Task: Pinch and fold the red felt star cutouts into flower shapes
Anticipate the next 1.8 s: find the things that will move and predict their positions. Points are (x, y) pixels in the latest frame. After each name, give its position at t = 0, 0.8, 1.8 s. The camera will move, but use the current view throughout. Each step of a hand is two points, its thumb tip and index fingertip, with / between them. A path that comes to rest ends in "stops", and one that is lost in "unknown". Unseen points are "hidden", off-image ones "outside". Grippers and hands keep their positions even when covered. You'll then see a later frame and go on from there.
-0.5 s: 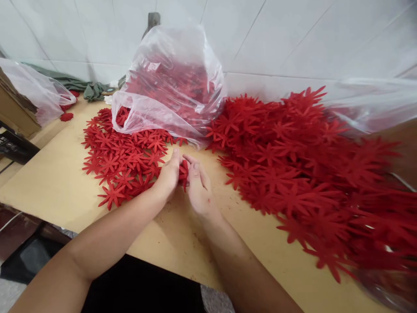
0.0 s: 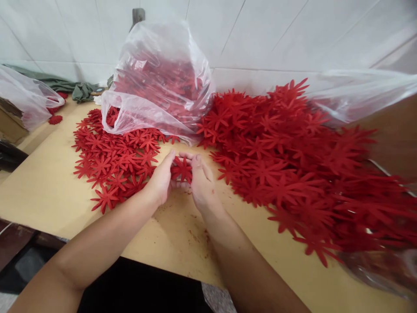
right hand: (197, 153)/(179, 155) (175, 171)/(174, 149) (221, 146)/(212, 162)

